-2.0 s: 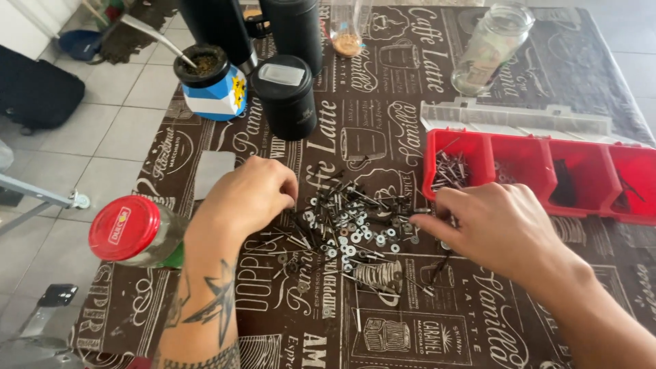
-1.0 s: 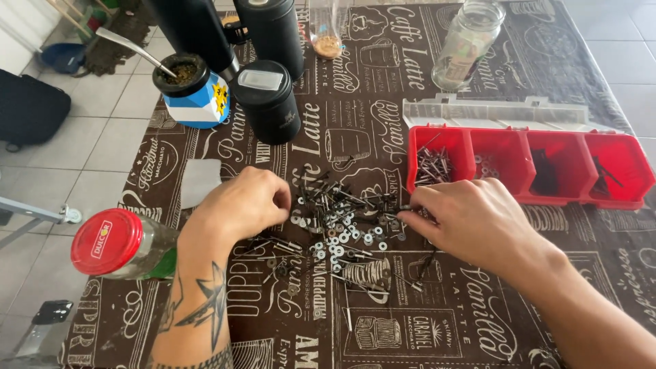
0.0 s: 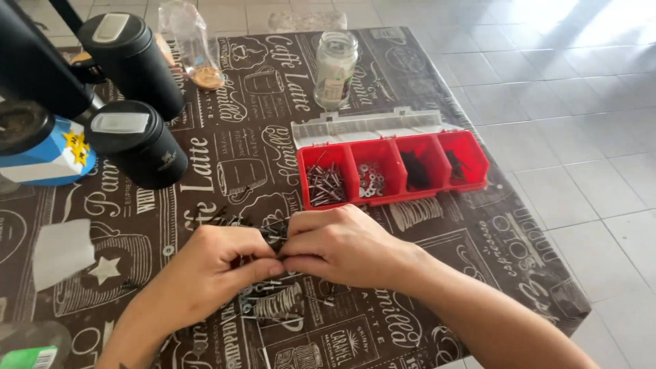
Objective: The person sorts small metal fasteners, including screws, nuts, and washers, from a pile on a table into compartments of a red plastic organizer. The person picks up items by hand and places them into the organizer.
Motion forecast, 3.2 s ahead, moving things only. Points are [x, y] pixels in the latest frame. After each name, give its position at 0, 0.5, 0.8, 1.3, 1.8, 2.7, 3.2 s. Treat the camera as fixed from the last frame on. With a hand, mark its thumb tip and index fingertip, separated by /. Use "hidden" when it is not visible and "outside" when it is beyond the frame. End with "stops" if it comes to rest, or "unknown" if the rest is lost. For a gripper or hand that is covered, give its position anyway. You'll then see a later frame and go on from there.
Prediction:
left hand: [283, 267]/[277, 277] [261, 246]/[259, 268] [250, 234]/[254, 253] [221, 214]/[221, 239] [240, 235]/[232, 235] [139, 245]/[150, 226] [122, 265]/[163, 262]
right hand: [282, 261]/[284, 260] [303, 234]/[276, 187] [399, 131]/[389, 126] [401, 111]/[434, 152] [354, 158]/[386, 192] [317, 218]/[342, 214] [318, 220]/[342, 218]

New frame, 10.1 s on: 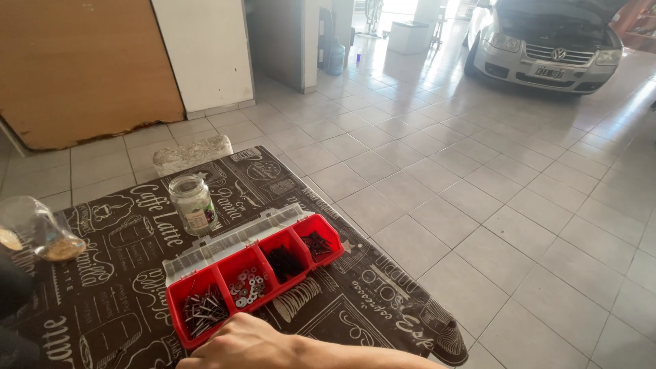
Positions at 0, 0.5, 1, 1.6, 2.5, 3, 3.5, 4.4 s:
right hand: outside outside [209, 337]/[205, 341] [271, 236]/[274, 242] [213, 313]/[217, 299] [210, 345]/[213, 325] [213, 341]/[212, 319] [214, 332]/[210, 317]

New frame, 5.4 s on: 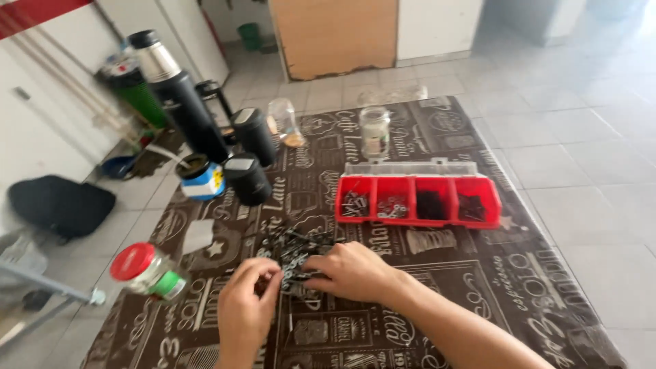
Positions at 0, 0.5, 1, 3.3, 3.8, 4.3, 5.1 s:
thin silver rivet: [296, 288] [302, 273] [339, 210] hidden hidden hidden hidden
left hand: [281, 273]/[278, 272] [292, 292]/[298, 289] [299, 298]/[304, 295] unknown
right hand: [306, 284]/[309, 268] [299, 277]/[299, 277] [343, 213]/[336, 208] [303, 323]/[309, 320] [300, 306]/[294, 295] [287, 304]/[286, 303] [354, 199]/[362, 203]

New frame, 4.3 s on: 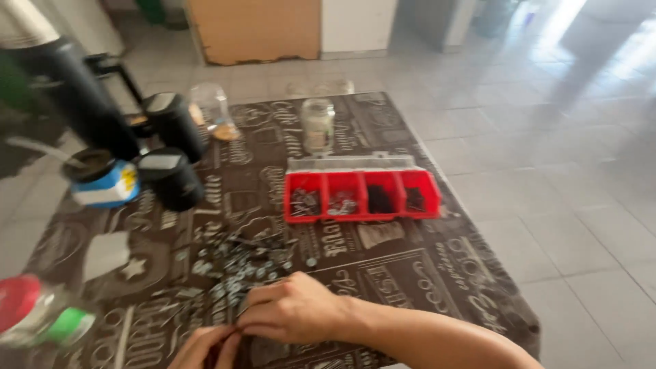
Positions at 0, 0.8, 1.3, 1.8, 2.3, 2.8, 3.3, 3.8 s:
thin silver rivet: hidden hidden hidden [249, 312] [240, 315] [270, 249] [314, 195] [308, 197]
right hand: [242, 326]/[239, 324] [304, 198]/[312, 201] [286, 246]/[288, 243] [261, 303]/[259, 296] [250, 310]/[254, 306] [279, 245]/[272, 245] [322, 190]/[325, 172] [318, 200]/[318, 189]

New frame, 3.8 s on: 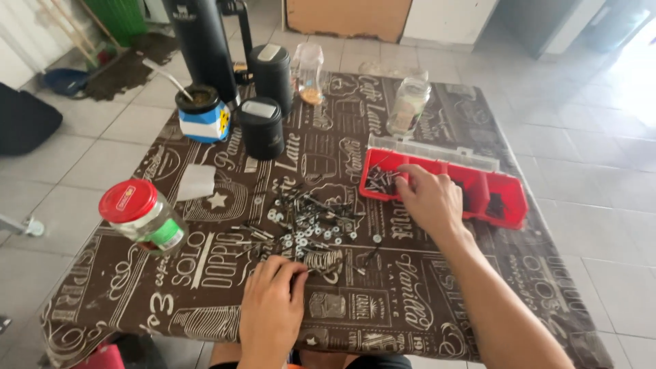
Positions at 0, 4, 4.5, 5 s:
right hand: [401, 179]/[401, 168] [318, 277]/[315, 265] [324, 270]/[329, 266] [326, 268]/[313, 260]

